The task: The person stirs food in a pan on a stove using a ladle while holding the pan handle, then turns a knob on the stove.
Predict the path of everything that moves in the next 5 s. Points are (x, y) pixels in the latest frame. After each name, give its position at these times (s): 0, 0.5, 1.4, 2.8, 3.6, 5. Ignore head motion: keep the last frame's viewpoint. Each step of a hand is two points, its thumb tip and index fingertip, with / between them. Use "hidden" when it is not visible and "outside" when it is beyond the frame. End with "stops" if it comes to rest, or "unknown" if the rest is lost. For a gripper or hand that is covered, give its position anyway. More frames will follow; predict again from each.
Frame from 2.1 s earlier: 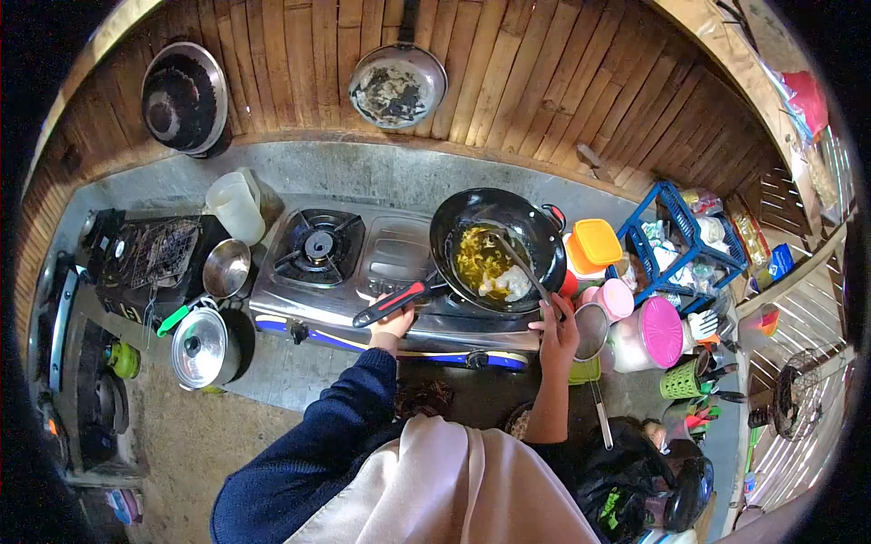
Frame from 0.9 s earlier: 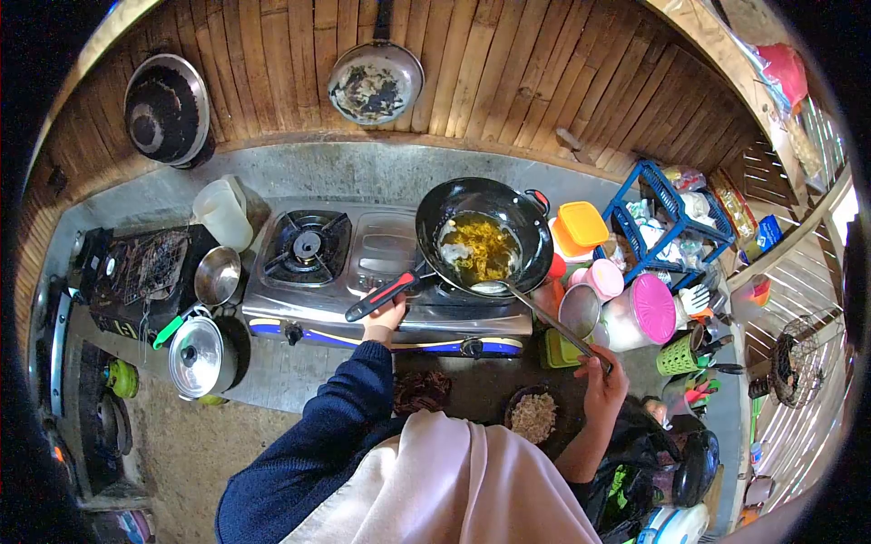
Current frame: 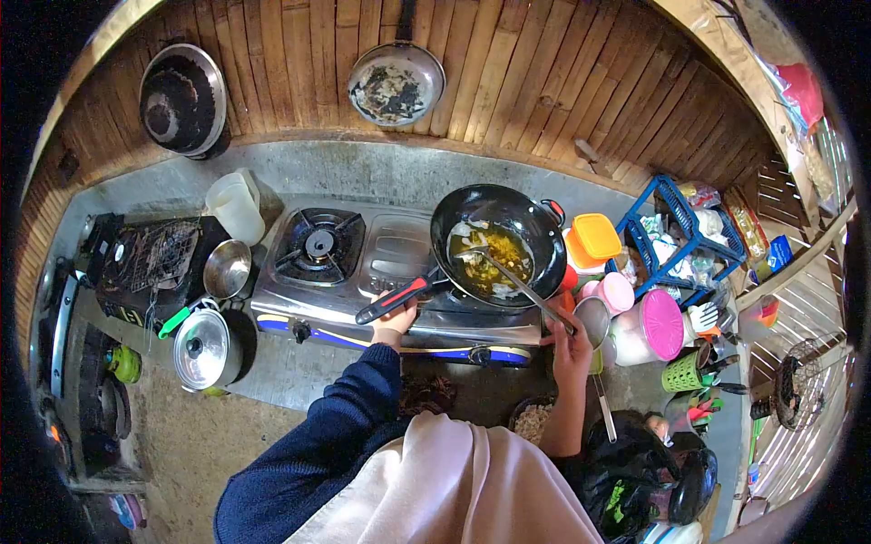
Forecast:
long-handled metal ladle: (519, 283) (535, 270) (550, 324) (521, 291) (535, 283) (551, 327)
right hand: (560, 324)/(561, 311) (558, 307)/(561, 295) (595, 366)/(596, 354) (557, 334)/(560, 321) (567, 327)/(570, 315) (600, 370)/(602, 359)

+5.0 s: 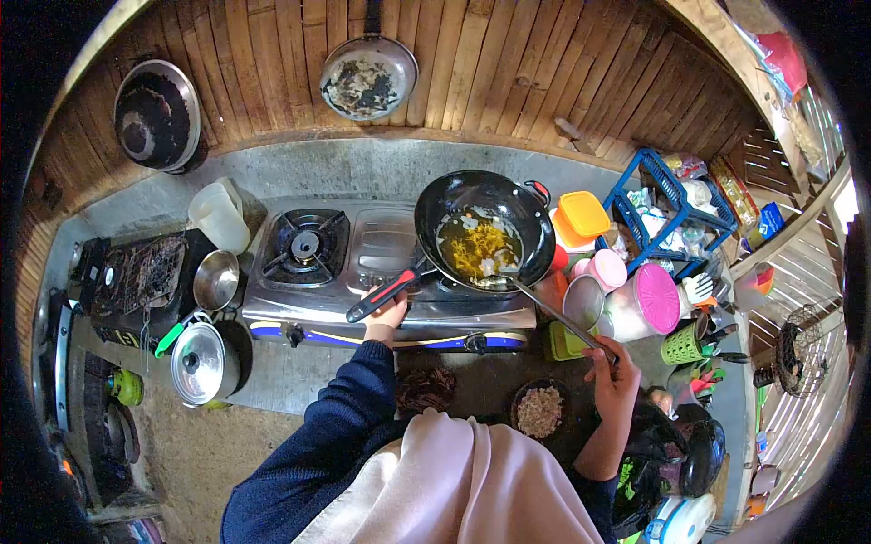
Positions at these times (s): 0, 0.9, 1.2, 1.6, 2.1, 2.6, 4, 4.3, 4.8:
long-handled metal ladle: (544, 309) (530, 297) (524, 291) (510, 264) (518, 251) (539, 291) (559, 311) (562, 304) (552, 307)
right hand: (598, 350)/(598, 338) (580, 340)/(581, 328) (572, 333)/(570, 322) (551, 301)/(552, 289) (551, 293)/(553, 281) (581, 338)/(582, 325) (623, 360)/(619, 348) (632, 363)/(629, 351) (607, 356)/(606, 344)

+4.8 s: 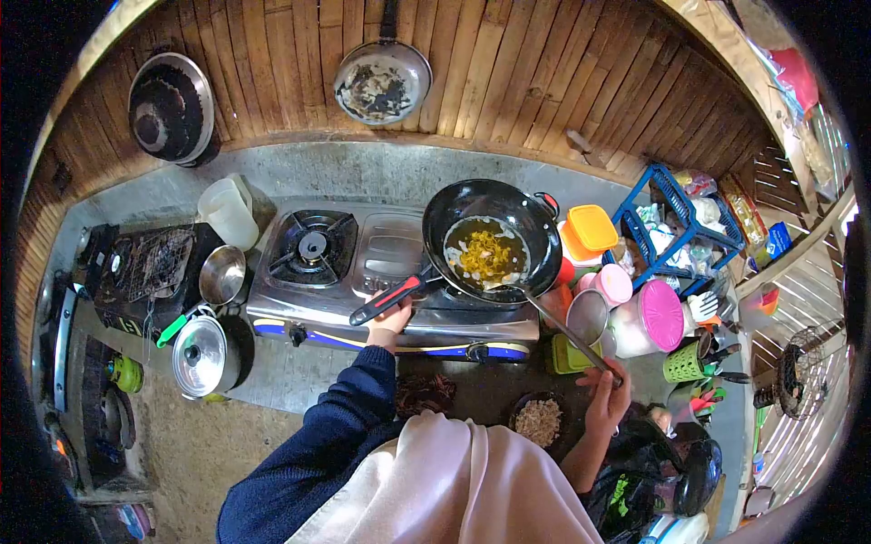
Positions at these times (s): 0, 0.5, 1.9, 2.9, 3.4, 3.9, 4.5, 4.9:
long-handled metal ladle: (555, 321) (523, 304) (538, 305) (543, 312) (530, 298) (528, 291) (525, 270) (538, 299)
right hand: (607, 372)/(607, 360) (572, 351)/(571, 340) (586, 342)/(586, 330) (592, 349)/(593, 340) (569, 329)/(571, 320) (556, 323)/(559, 312) (543, 315)/(548, 301) (572, 340)/(573, 327)

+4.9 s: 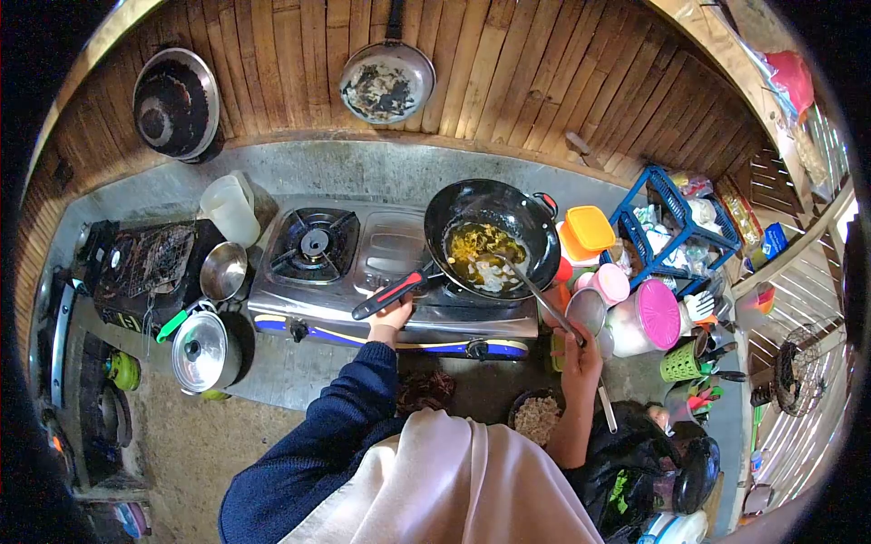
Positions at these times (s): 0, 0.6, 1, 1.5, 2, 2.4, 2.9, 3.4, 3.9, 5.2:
long-handled metal ladle: (538, 294) (542, 314) (547, 316) (541, 309) (531, 296) (514, 266) (530, 265) (545, 302) (550, 311) (522, 261)
right hand: (571, 333)/(572, 321) (595, 357)/(592, 345) (600, 358)/(597, 347) (595, 350)/(593, 341) (579, 330)/(576, 319) (549, 304)/(550, 290) (560, 303)/(560, 289) (586, 341)/(587, 330) (598, 351)/(597, 339) (562, 296)/(561, 286)

